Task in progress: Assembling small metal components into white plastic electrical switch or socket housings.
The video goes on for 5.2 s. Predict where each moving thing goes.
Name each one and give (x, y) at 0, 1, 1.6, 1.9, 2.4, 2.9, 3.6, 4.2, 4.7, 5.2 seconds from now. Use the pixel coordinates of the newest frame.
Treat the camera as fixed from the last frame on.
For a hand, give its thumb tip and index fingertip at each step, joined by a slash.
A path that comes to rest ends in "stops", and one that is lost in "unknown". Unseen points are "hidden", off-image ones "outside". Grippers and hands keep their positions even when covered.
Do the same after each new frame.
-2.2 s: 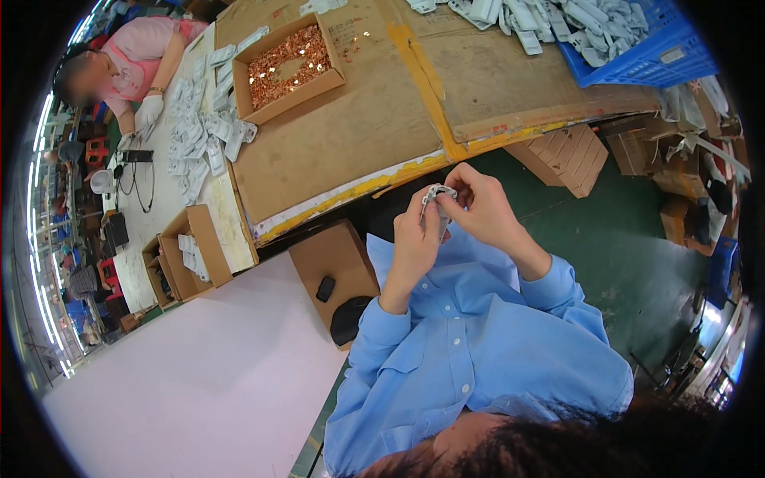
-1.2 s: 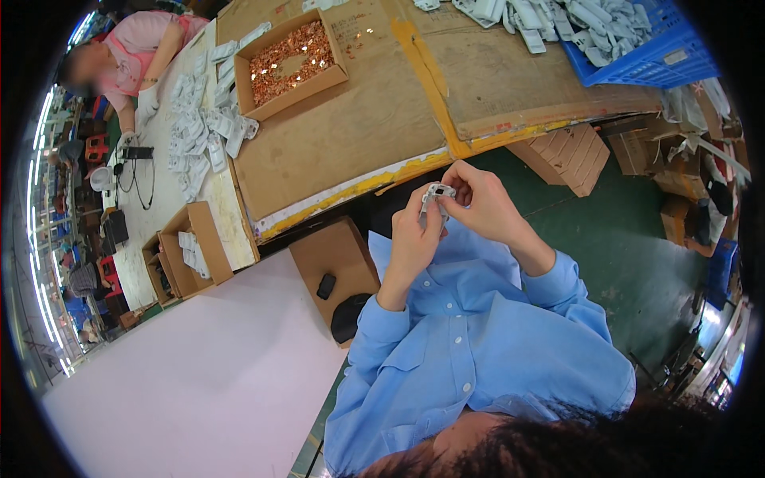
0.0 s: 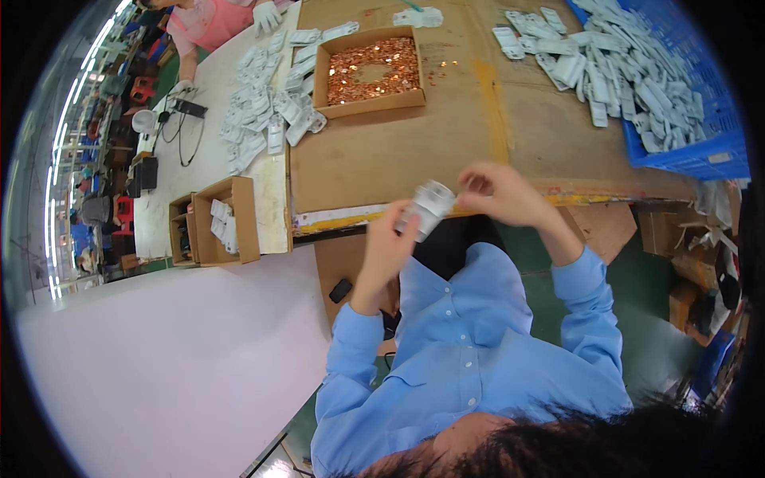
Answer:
white plastic switch housing: hidden (414, 160) (348, 149) (347, 153) (347, 154) (348, 154) (391, 157) (490, 219) (482, 221) (486, 226)
small copper contact: hidden hidden hidden hidden hidden hidden (465, 144) (518, 215) (497, 217) hidden
left hand: (410, 214)/(408, 202) (387, 153)/(391, 148) (341, 159)/(336, 143) (340, 164)/(331, 138) (340, 165)/(332, 139) (342, 164)/(333, 140) (389, 163)/(397, 140) (493, 226)/(500, 207) (485, 233)/(482, 200) (491, 237)/(487, 212)
right hand: (463, 193)/(467, 181) (437, 158)/(438, 151) (361, 97)/(363, 91) (361, 78)/(361, 75) (362, 77)/(358, 75) (360, 79)/(356, 74) (472, 140)/(469, 139) (532, 210)/(528, 203) (501, 221)/(499, 218) (496, 227)/(500, 223)

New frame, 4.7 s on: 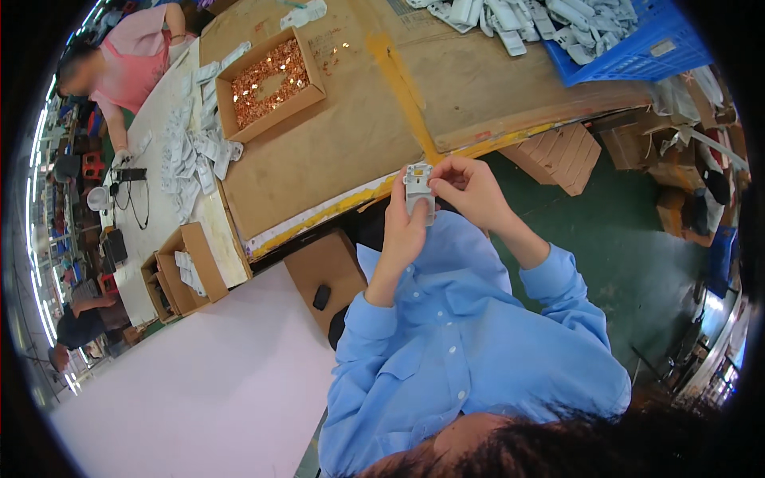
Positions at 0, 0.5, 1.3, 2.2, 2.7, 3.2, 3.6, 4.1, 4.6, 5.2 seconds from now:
white plastic switch housing: (418, 190) (419, 194) (424, 203) (425, 206) (424, 212) (423, 208) (336, 202) (184, 168) hidden hidden
white plastic switch housing: hidden hidden hidden hidden hidden hidden hidden hidden (339, 156) (277, 162)
left hand: (424, 201)/(412, 169) (429, 204)/(418, 179) (423, 209)/(427, 193) (426, 213)/(430, 199) (427, 217)/(430, 203) (425, 213)/(427, 199) (338, 209)/(335, 199) (184, 180)/(175, 185) (317, 153)/(323, 145) (283, 172)/(266, 154)
right hand: (433, 184)/(430, 182) (430, 192)/(432, 187) (431, 202)/(437, 191) (435, 210)/(439, 196) (432, 212)/(437, 199) (430, 211)/(434, 197) (412, 142)/(415, 118) (454, 0)/outside (364, 145)/(338, 141) (269, 81)/(277, 75)

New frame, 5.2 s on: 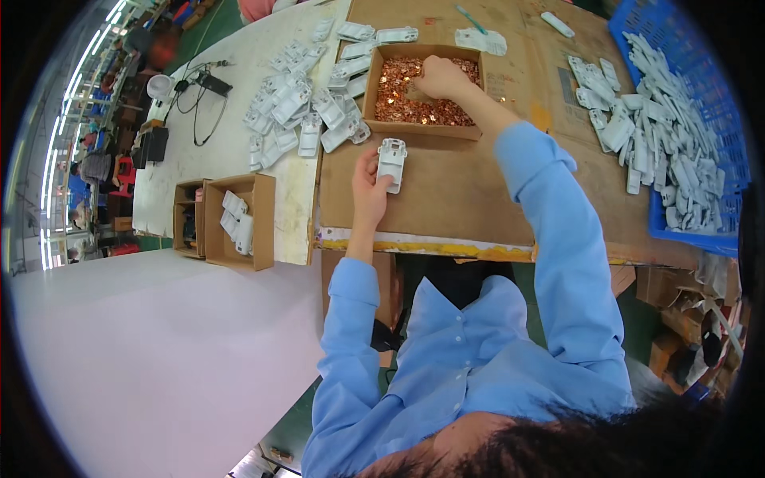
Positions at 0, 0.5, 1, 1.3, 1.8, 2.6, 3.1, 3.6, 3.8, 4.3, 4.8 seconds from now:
white plastic switch housing: (390, 164) (384, 167) (443, 182) (517, 246) (526, 278) (517, 284) (516, 286) (513, 281) (513, 281) (503, 270) (353, 194)
left hand: (390, 177)/(381, 149) (386, 180)/(378, 152) (445, 197)/(447, 171) (510, 260)/(522, 230) (523, 292)/(533, 259) (513, 287)/(520, 280) (513, 286)/(520, 281) (511, 284)/(518, 275) (509, 285)/(516, 275) (503, 275)/(504, 263) (355, 199)/(353, 199)
right hand: (419, 80)/(426, 78) (424, 85)/(427, 78) (485, 163)/(492, 162) (527, 246)/(534, 239) (536, 274)/(544, 271) (524, 286)/(531, 278) (522, 286)/(531, 281) (521, 283)/(528, 277) (519, 284)/(527, 277) (514, 272)/(521, 264) (640, 146)/(653, 141)

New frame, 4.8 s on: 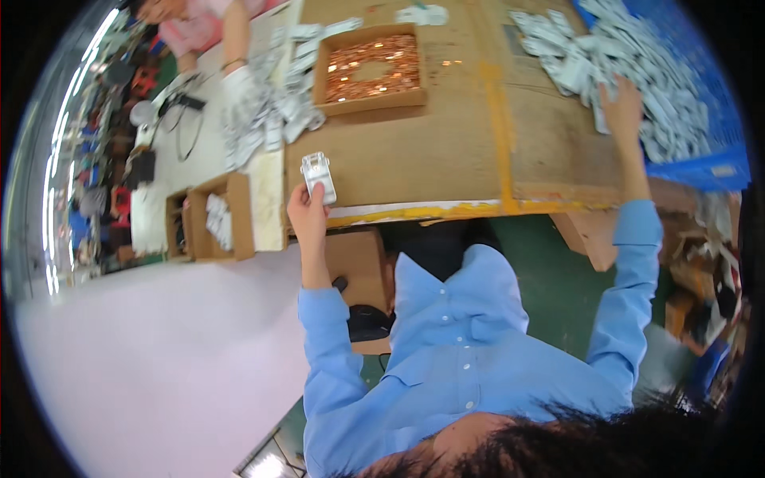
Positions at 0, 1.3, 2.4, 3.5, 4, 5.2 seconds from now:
white plastic switch housing: hidden (581, 140) (402, 157) (356, 155) stops
left hand: (319, 183)/(319, 183) (293, 109)/(253, 107) (397, 155)/(402, 144) (347, 156)/(348, 148) stops
right hand: (601, 83)/(614, 75) (592, 163)/(594, 151) (439, 165)/(421, 152) (360, 82)/(350, 73) (360, 78)/(354, 73) (353, 65)/(354, 62)

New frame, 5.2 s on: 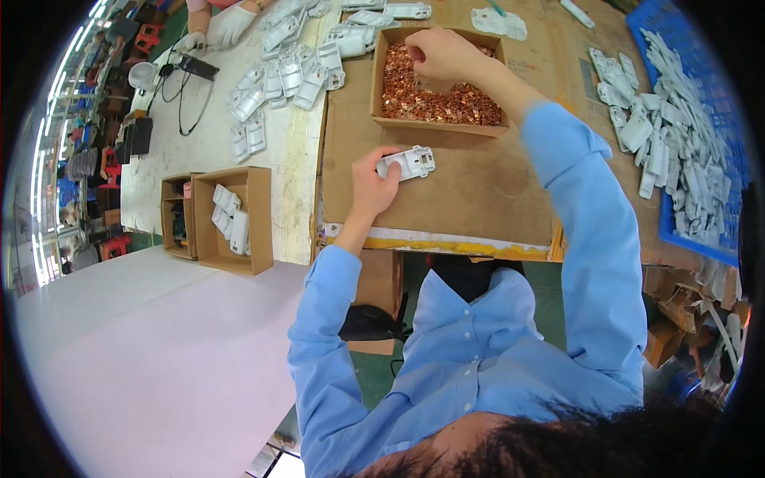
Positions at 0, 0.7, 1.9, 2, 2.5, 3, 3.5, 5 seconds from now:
white plastic switch housing: (406, 164) (509, 240) (529, 289) (528, 287) (531, 286) (527, 286) (521, 281) hidden
left hand: (395, 163)/(397, 153) (511, 252)/(515, 217) (524, 294)/(535, 279) (524, 290)/(535, 277) (528, 289)/(534, 279) (523, 289)/(529, 280) (519, 286)/(525, 275) (486, 187)/(487, 169)
right hand: (419, 61)/(421, 57) (564, 256)/(563, 250) (536, 294)/(547, 285) (538, 291)/(547, 285) (536, 289)/(547, 286) (532, 293)/(541, 285) (527, 286)/(537, 280) (515, 200)/(524, 145)

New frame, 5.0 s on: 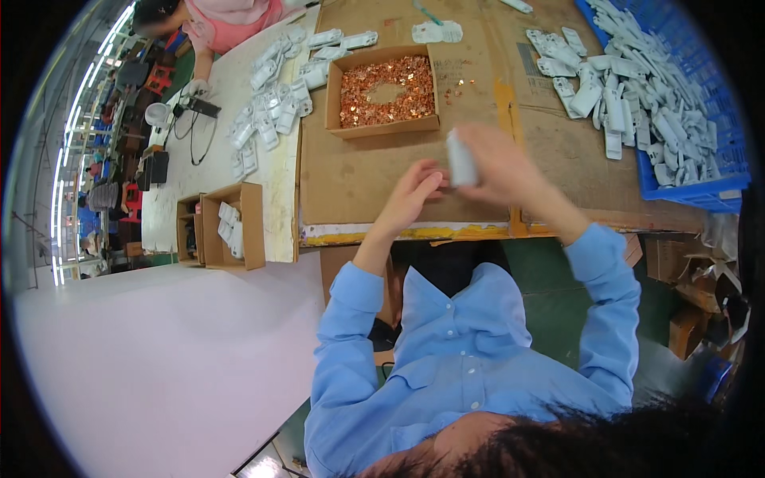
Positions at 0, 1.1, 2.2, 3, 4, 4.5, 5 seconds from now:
white plastic switch housing: (461, 159) (347, 173) (346, 176) (433, 202) (474, 266) (476, 272) (476, 274)
small copper contact: hidden hidden hidden (512, 185) (507, 263) (493, 267) (489, 266)
left hand: (438, 176)/(441, 163) (362, 174)/(350, 163) (362, 175)/(347, 163) (436, 194)/(445, 174) (467, 255)/(491, 242) (473, 270)/(487, 247) (471, 274)/(485, 249)
right hand: (468, 184)/(461, 130) (376, 91)/(372, 90) (370, 92)/(368, 87) (513, 182)/(514, 178) (510, 272)/(511, 260) (495, 275)/(496, 267) (496, 276)/(495, 268)

